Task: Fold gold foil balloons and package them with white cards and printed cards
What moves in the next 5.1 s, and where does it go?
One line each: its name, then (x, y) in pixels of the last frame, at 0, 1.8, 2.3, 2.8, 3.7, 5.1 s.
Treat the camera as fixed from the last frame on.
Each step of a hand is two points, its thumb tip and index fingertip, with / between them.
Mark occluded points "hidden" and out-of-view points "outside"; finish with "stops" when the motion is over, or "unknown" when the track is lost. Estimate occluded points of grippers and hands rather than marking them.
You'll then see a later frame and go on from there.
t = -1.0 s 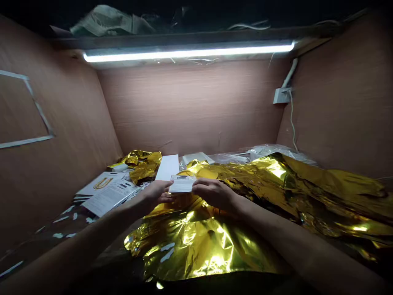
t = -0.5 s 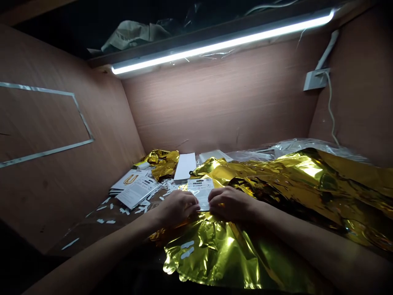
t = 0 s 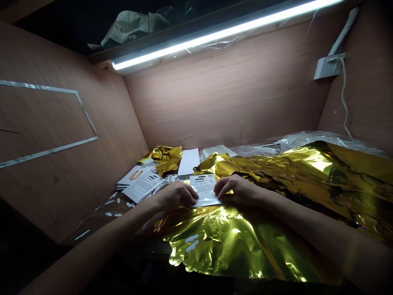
clear packet with printed card: (204, 189) (126, 180) (133, 184) (134, 181) (136, 178) (139, 189)
gold foil balloon: (227, 234) (227, 234) (227, 234) (227, 234) (227, 234) (216, 202)
left hand: (189, 200)/(197, 206) (121, 194)/(127, 184) (139, 197)/(132, 191) (141, 195)/(136, 185) (136, 200)/(140, 171) (246, 261)/(250, 221)
right hand: (220, 200)/(219, 205) (165, 190)/(167, 191) (150, 180)/(155, 179) (162, 180)/(164, 176) (183, 168)/(179, 166) (244, 164)/(240, 162)

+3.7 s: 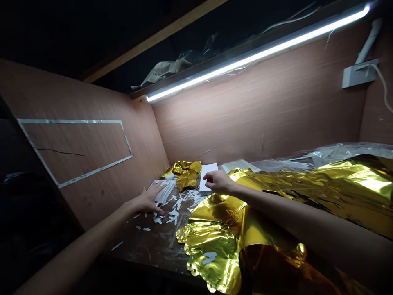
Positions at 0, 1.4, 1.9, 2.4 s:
clear packet with printed card: (163, 192) (167, 203) stops
gold foil balloon: (224, 225) (251, 224) (247, 212) (242, 216)
left hand: (163, 213)/(165, 184) outside/(289, 248) (282, 262)/(278, 225) (232, 218)/(232, 207)
right hand: (207, 184)/(202, 181) (273, 182)/(269, 179) unknown

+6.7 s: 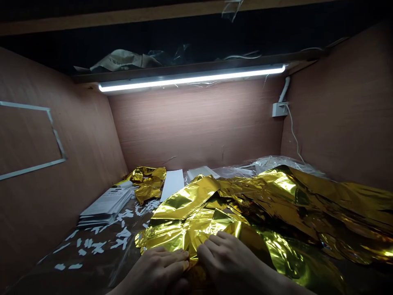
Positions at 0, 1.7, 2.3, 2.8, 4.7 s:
gold foil balloon: (196, 225) (197, 231) (194, 237) (192, 241) (191, 244)
left hand: (187, 278)/(186, 284) (158, 236)/(155, 210) (159, 240)/(153, 212) (159, 240)/(153, 212) (154, 236)/(147, 214)
right hand: (204, 262)/(205, 265) (204, 179)/(201, 169) (199, 213)/(197, 214) (202, 211)/(200, 213) unknown

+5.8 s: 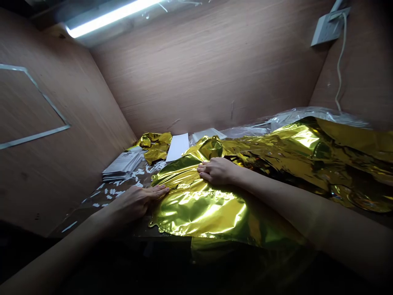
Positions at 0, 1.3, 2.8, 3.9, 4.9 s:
gold foil balloon: (193, 194) (193, 191) (199, 181) (196, 185) (199, 188)
left hand: (146, 199)/(171, 190) (152, 188)/(166, 182) (174, 188)/(184, 181) (177, 189)/(183, 186) (176, 187)/(183, 182)
right hand: (200, 174)/(201, 175) (200, 173)/(204, 176) (210, 145)/(216, 125) (210, 171)/(191, 158) (218, 165)/(216, 168)

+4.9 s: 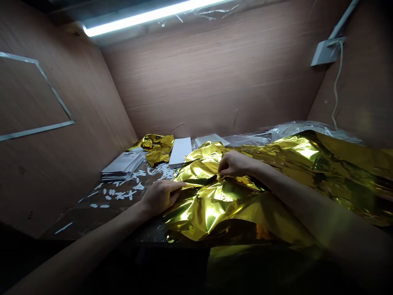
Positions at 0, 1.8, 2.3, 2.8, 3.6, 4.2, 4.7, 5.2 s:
gold foil balloon: (203, 193) (196, 196) (197, 195) (199, 196) (205, 192) (200, 192) (192, 192) (190, 196)
left hand: (180, 190)/(187, 186) (182, 180)/(185, 180) (197, 181)/(189, 173) (197, 178)/(192, 176) (199, 182)/(205, 178) (191, 184)/(189, 192) (187, 185)/(185, 171) (178, 180)/(187, 182)

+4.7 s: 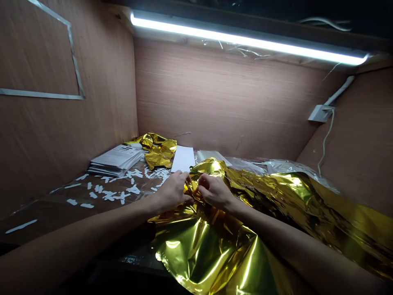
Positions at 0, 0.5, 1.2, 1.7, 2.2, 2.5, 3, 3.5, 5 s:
gold foil balloon: (195, 209) (193, 213) (193, 213) (193, 215) (193, 211) (200, 206) (207, 202) (203, 202) (196, 186)
left hand: (191, 199)/(191, 183) (183, 192)/(191, 196) (180, 191)/(181, 198) (193, 199)/(181, 199) (190, 197)/(179, 198) (183, 170)/(182, 168) (178, 174)/(177, 169) (206, 174)/(194, 183) (186, 151)/(185, 150)
right hand: (200, 187)/(199, 189) (199, 201)/(197, 200) (199, 193)/(191, 191) (195, 197)/(189, 192) (200, 185)/(192, 194) (203, 180)/(193, 186) (214, 172)/(201, 175) (211, 173)/(200, 177) (208, 181)/(204, 183)

